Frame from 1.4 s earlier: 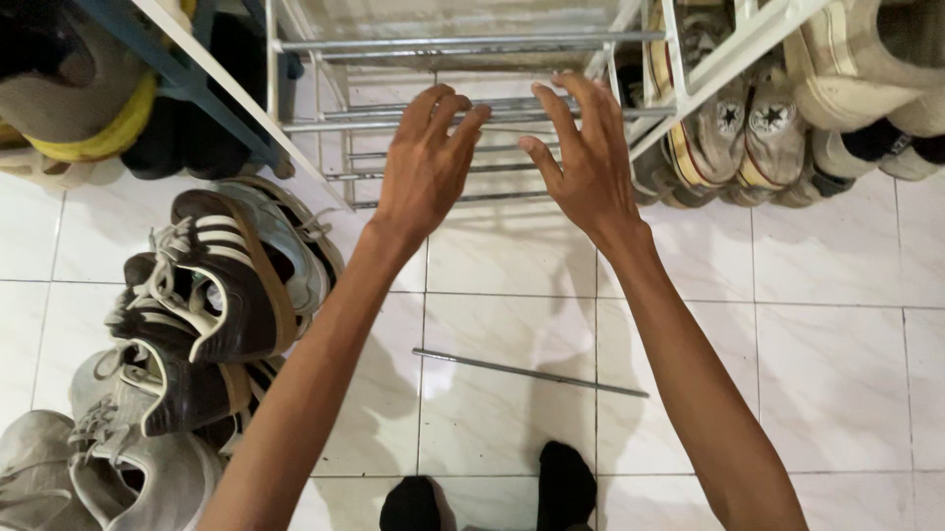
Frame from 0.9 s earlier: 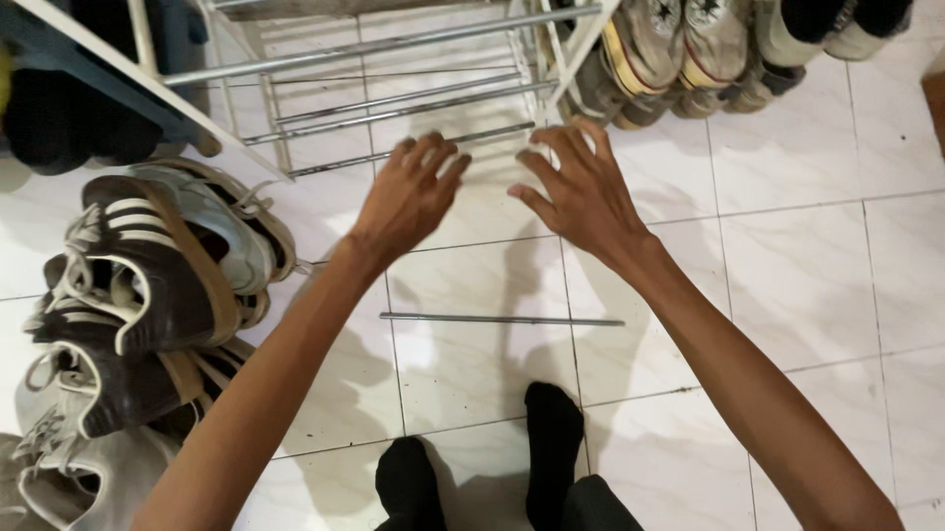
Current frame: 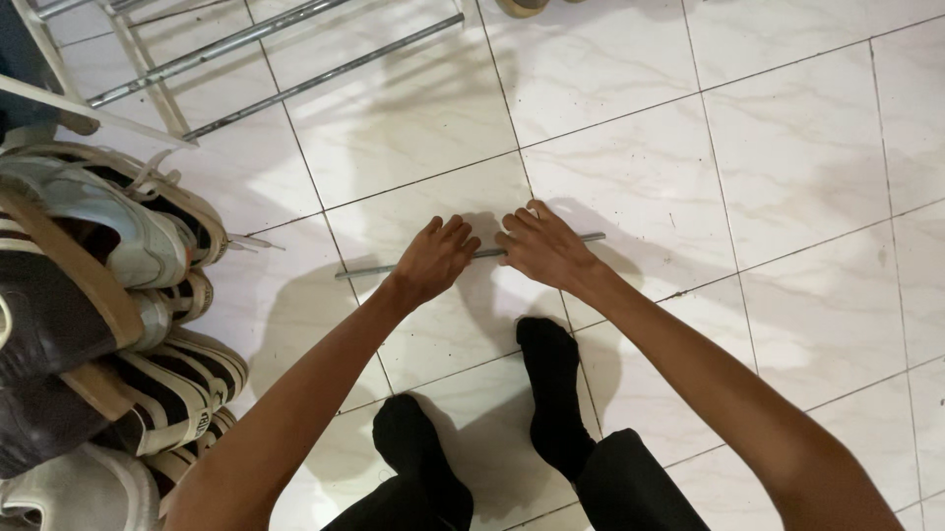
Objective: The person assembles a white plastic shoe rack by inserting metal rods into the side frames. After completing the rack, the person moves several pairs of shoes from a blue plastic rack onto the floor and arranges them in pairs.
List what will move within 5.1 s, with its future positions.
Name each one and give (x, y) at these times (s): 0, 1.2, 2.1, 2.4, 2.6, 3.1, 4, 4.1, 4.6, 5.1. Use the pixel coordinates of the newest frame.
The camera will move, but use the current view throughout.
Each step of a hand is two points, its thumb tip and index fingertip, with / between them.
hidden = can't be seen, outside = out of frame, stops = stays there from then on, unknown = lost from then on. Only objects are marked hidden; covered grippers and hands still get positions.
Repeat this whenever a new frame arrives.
metal rod: (472, 255) (362, 151) (187, 9) (219, 59) (212, 101) (206, 127) outside outside outside outside
white shoe rack with metal rods: (236, 59) (236, 59) (236, 59) (236, 59) (236, 59) (236, 59) (236, 59) outside outside outside
left hand: (466, 258)/(467, 246) (368, 154)/(365, 149) (70, 64)/(75, 30) (91, 121)/(102, 90) (108, 148)/(125, 126) (62, 185)/(73, 168) outside outside outside outside
right hand: (506, 263)/(507, 239) (411, 157)/(408, 132) (240, 16)/outside (255, 67)/(247, 43) (269, 98)/(267, 75) (253, 124)/(256, 98) (60, 79)/(116, 42) (55, 79)/(105, 40) outside (11, 57)/(89, 35)

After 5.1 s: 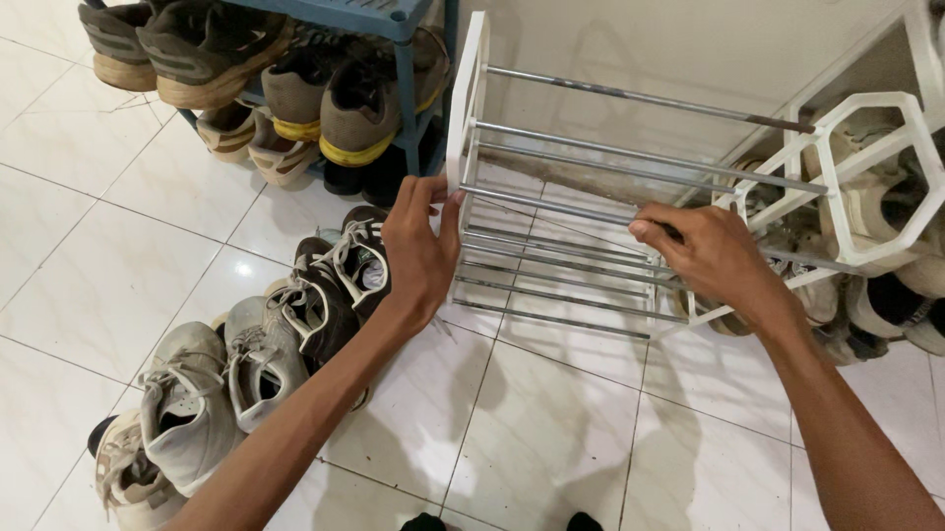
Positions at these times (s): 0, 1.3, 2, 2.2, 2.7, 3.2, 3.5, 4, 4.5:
metal rod: (657, 227) (666, 225) (665, 219) (659, 222) (652, 224) (669, 222) (647, 223) (628, 229) (623, 232)
white shoe rack with metal rods: (620, 204) (629, 197) (626, 189) (624, 190) (626, 190) (672, 184) (672, 184) (666, 196) (665, 196)
left hand: (458, 193)/(449, 185) (467, 198)/(454, 184) (462, 198)/(448, 179) (460, 195)/(450, 182) (459, 194)/(444, 183) (598, 209)/(593, 205) (764, 237)/(781, 225) (847, 282)/(854, 267) (848, 273)/(856, 264)
right hand: (633, 230)/(638, 230) (542, 204)/(546, 205) (521, 203)/(534, 196) (521, 204)/(535, 203) (518, 200)/(539, 203) (630, 200)/(637, 201) (789, 250)/(797, 235) (838, 284)/(896, 253) (848, 278)/(881, 256)

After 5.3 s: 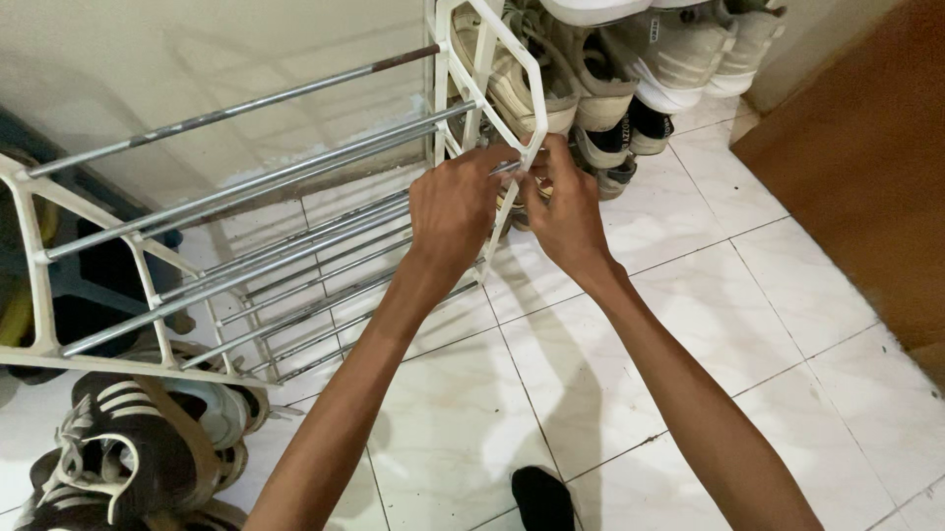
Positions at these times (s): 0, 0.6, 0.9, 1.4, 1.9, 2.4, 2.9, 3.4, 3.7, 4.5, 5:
metal rod: (303, 255) (304, 254) (305, 253) (305, 255) (305, 254) (306, 251) (317, 241) (307, 252) stops
left hand: (508, 172)/(513, 157) (507, 177)/(518, 159) (510, 173)/(502, 169) (497, 185)/(484, 183) (492, 183)/(484, 176) (475, 184)/(461, 190) (439, 201)/(415, 203) (434, 198)/(409, 213) (439, 195)/(414, 192) stops
right hand: (522, 174)/(527, 145) (525, 177)/(526, 145) (522, 175)/(527, 142) (522, 174)/(527, 149) (510, 183)/(527, 140) (519, 172)/(528, 169) (520, 168)/(522, 165) (517, 170)/(521, 170) (510, 172)/(522, 155) stops

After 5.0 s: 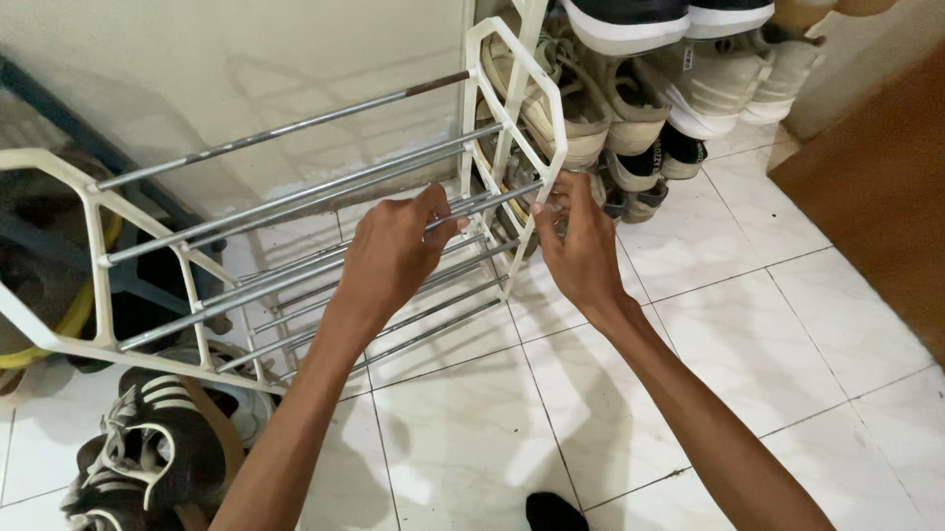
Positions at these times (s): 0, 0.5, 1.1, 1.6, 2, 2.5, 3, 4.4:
metal rod: (337, 263) (140, 153) stops
white shoe rack with metal rods: (322, 226) (329, 223) (333, 216) (325, 190) (316, 158) (321, 131) (324, 125) (300, 153)
left hand: (469, 221)/(441, 218) (400, 258)/(410, 233) (332, 321)/(337, 306) (311, 297)/(312, 289) (294, 255)/(300, 247) (301, 212)/(302, 207) (303, 199)/(303, 193) (173, 293)/(162, 300)
right hand: (536, 203)/(549, 182) (529, 214)/(545, 204) (446, 282)/(425, 261) (427, 255)/(415, 251) (402, 219)/(394, 212) (395, 184)/(389, 178) (390, 170)/(384, 164) (239, 275)/(261, 270)

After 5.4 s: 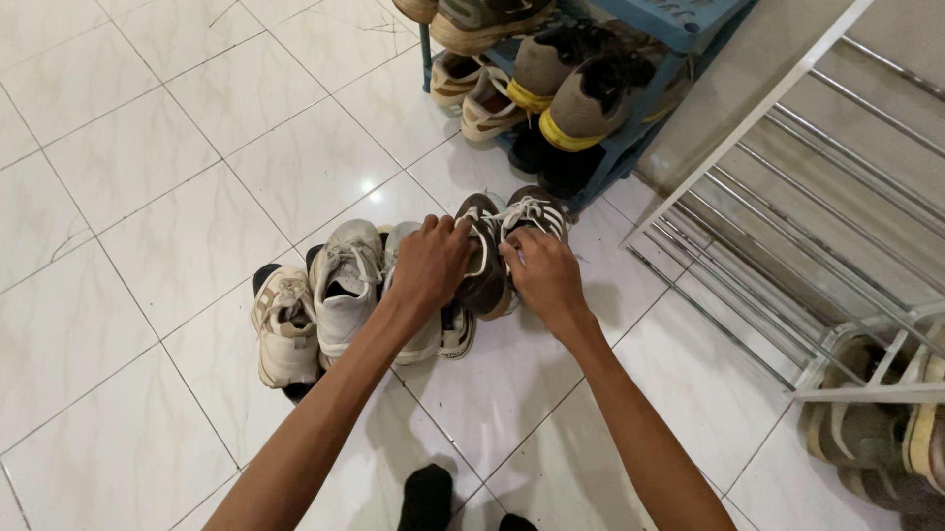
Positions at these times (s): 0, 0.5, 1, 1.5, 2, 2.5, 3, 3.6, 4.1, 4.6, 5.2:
olive green sneaker (left shoe): (418, 7) (418, 7) (418, 7) (418, 7) (418, 7) (418, 7) (418, 7) (418, 7) (418, 7) outside outside
olive green sneaker (right shoe): (487, 21) (487, 21) (487, 21) (487, 21) (487, 21) (487, 21) (487, 21) (487, 21) (487, 21) (500, 29) (504, 37)
left hand: (473, 247)/(464, 229) (481, 240)/(475, 225) (486, 231)/(473, 215) (474, 165)/(463, 162) (464, 116)/(458, 106) (467, 103)/(465, 91) (487, 85)/(480, 87) (495, 66)/(495, 56) (461, 18)/(464, 5) (446, 6)/outside (440, 7)/outside
right hand: (503, 246)/(511, 243) (502, 235)/(511, 226) (520, 219)/(524, 219) (511, 186)/(519, 184) (482, 133)/(499, 130) (487, 109)/(503, 117) (534, 101)/(546, 111) (523, 78)/(539, 74) (476, 44)/(488, 40) (448, 33)/outside (467, 39)/(486, 14)

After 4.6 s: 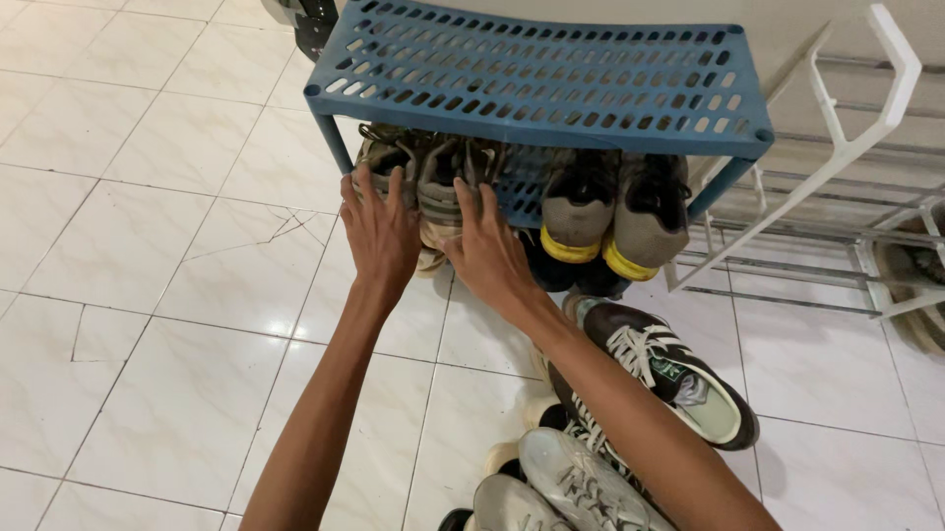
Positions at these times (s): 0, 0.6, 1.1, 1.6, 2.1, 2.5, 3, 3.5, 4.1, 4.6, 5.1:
olive green sneaker (left shoe): (384, 174) (389, 174) (375, 197) (321, 259) (235, 349) (247, 365) (268, 359) (274, 379) stops
olive green sneaker (right shoe): (456, 184) (461, 187) (449, 210) (395, 286) (308, 336) (304, 337) (312, 323) (320, 333) stops
grey sneaker with yellow sole (left shoe): (579, 204) (579, 204) (579, 204) (579, 204) (579, 204) (579, 204) (579, 204) (579, 204) (579, 204) (566, 202) (525, 215)
grey sneaker with yellow sole (right shoe): (648, 214) (648, 214) (648, 214) (648, 214) (648, 214) (648, 214) (648, 214) (648, 214) (648, 214) (636, 209) (600, 225)
left hand: (414, 210)/(394, 168) (407, 214)/(389, 186) (396, 260)/(369, 237) (319, 354)/(304, 338) (271, 424)/(245, 416) (292, 413)/(272, 409) (313, 411)/(290, 401) (326, 367)/(299, 358) (528, 267)/(516, 228) (573, 258)/(559, 204) (538, 283)/(509, 231)
right hand: (444, 240)/(460, 179) (456, 227)/(466, 195) (445, 281)/(451, 250) (381, 386)/(383, 358) (334, 411)/(313, 394) (336, 388)/(314, 374) (353, 376)/(336, 363) (368, 350)/(365, 329) (553, 254)/(565, 238) (607, 254)/(648, 224) (560, 286)/(605, 255)

